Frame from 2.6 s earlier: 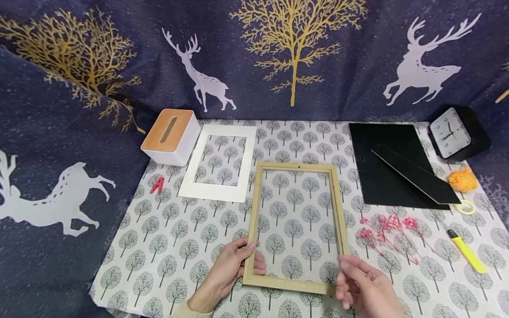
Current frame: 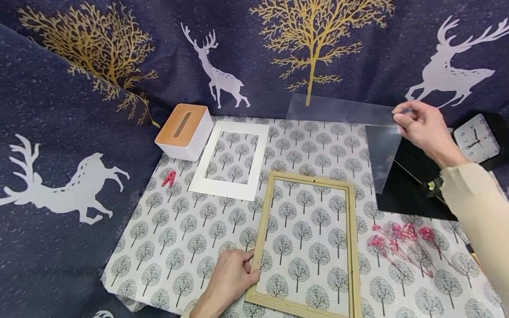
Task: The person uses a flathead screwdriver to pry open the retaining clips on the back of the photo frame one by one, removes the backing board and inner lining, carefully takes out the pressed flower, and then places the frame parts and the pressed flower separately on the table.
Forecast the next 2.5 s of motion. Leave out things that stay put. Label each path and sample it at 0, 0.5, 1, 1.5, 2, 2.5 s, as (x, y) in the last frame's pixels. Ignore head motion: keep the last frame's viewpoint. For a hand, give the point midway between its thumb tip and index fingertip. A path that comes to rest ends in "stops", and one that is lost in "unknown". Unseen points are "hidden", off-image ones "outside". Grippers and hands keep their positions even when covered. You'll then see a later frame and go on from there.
clear plastic sheet: (340, 141) (326, 143) (321, 148) (320, 149) (319, 149) hidden
right hand: (394, 114) (368, 115) (362, 118) (361, 128) (361, 129) unknown

